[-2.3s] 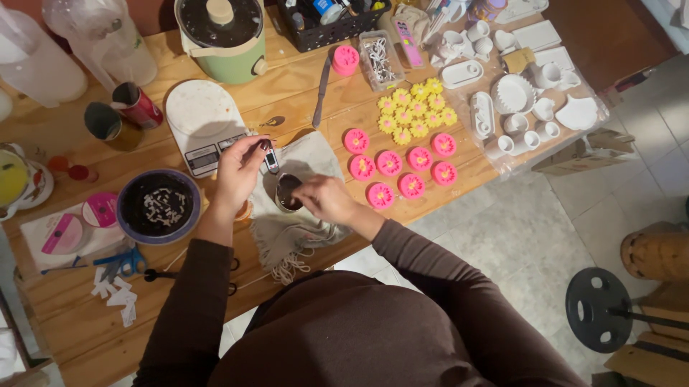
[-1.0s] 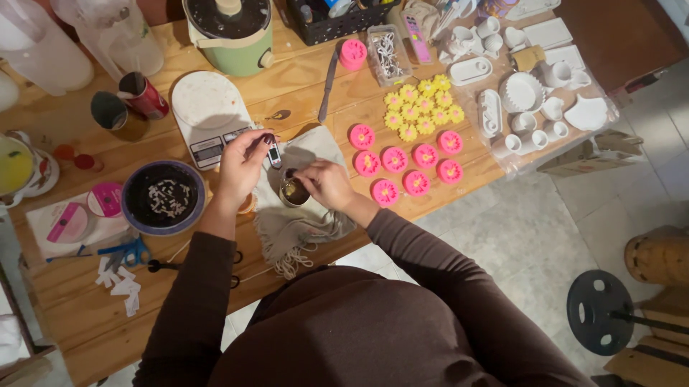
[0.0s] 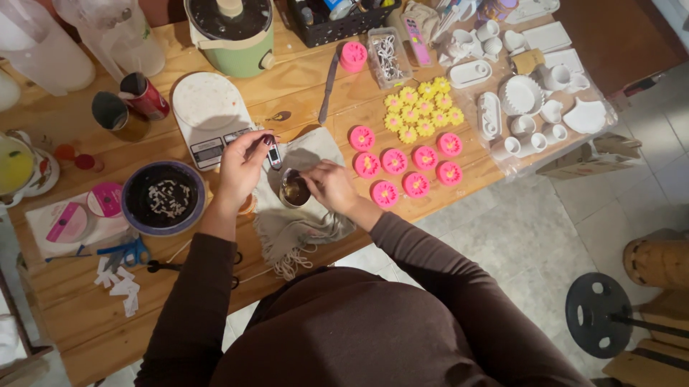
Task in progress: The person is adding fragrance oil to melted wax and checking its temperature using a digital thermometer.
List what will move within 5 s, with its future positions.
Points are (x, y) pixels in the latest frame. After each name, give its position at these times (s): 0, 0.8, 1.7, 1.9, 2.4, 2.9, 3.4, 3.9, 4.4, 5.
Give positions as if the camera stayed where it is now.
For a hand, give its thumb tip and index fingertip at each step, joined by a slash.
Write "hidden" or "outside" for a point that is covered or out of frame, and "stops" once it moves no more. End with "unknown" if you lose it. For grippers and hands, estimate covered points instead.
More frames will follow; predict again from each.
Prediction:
wooden stirring stick: (298, 178) (290, 191) (294, 179) (293, 190) (299, 191) (296, 186) (293, 190) (297, 180) stops

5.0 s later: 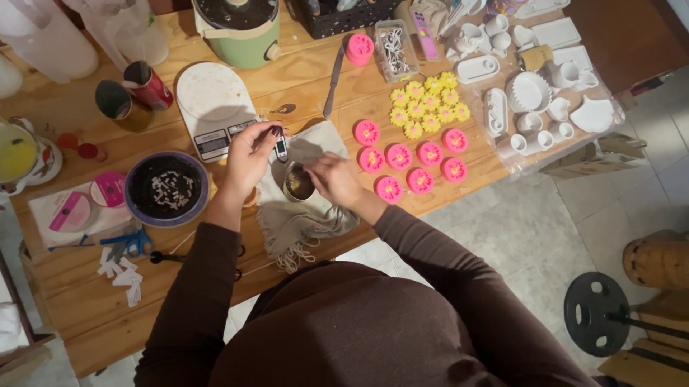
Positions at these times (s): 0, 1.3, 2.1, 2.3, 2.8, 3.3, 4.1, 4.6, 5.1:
right hand: (312, 174)/(308, 169) (313, 175)/(307, 167) (311, 172)/(311, 168) (308, 178)/(307, 175) (312, 162)/(313, 159) (310, 173)/(311, 170) (311, 169)/(311, 165) (303, 158)/(299, 153) (296, 164)/(295, 158)

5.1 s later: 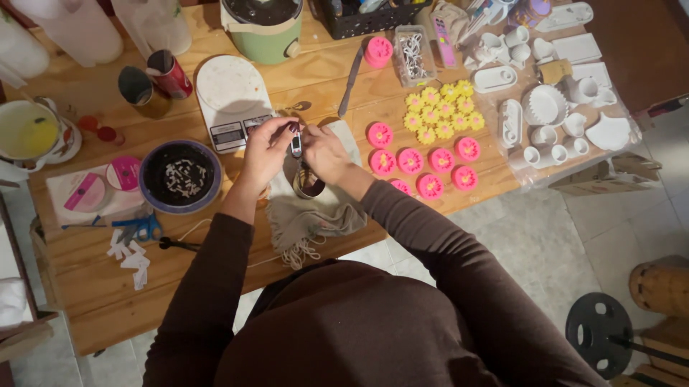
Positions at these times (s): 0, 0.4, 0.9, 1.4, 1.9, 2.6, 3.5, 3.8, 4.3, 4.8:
right hand: (310, 160)/(309, 154) (312, 170)/(309, 164) (316, 182)/(315, 179) (341, 214)/(342, 198) (345, 217)/(344, 212) (318, 181)/(318, 175) (327, 176)/(327, 172) (325, 173)/(325, 170) (318, 168)/(315, 164) (322, 176)/(320, 173)

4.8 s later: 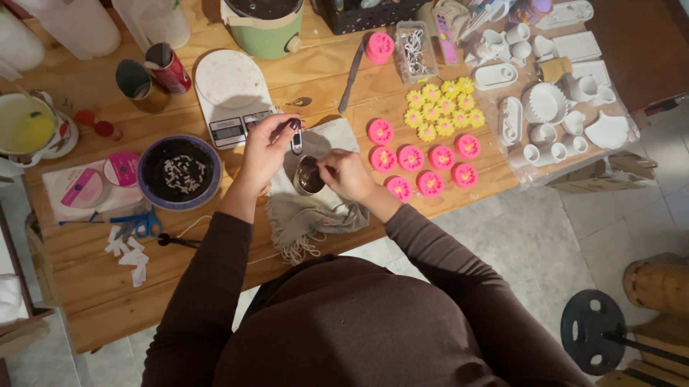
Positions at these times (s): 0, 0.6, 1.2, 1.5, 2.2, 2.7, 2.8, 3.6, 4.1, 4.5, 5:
digital probe thermometer: (296, 141) (297, 141) (298, 142) (295, 149) (301, 156) stops
left hand: (294, 125)/(299, 118) (296, 125)/(300, 118) (296, 126)/(300, 118) (293, 139)/(295, 130) (299, 150)/(300, 138) stops
right hand: (322, 171)/(320, 168) (322, 172)/(319, 168) (321, 171)/(319, 167) (326, 173)/(326, 170) (328, 174)/(329, 171) (325, 185)/(324, 177) (324, 184)/(324, 177) (323, 180)/(323, 176) (325, 179)/(324, 172) (323, 182)/(321, 177) (328, 178)/(327, 172)

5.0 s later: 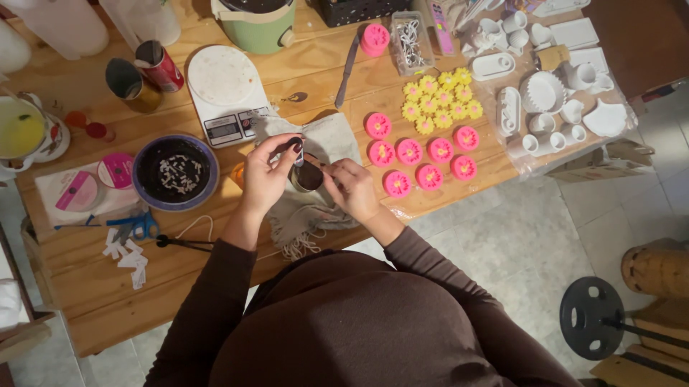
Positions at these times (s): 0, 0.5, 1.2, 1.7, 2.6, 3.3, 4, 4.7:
right hand: (326, 175)/(325, 169) (323, 176)/(322, 170) (317, 178)/(315, 172) (324, 172)/(324, 166) (334, 170)/(339, 169) (333, 166)/(337, 166) (332, 167)/(335, 165) (328, 169)/(330, 166)

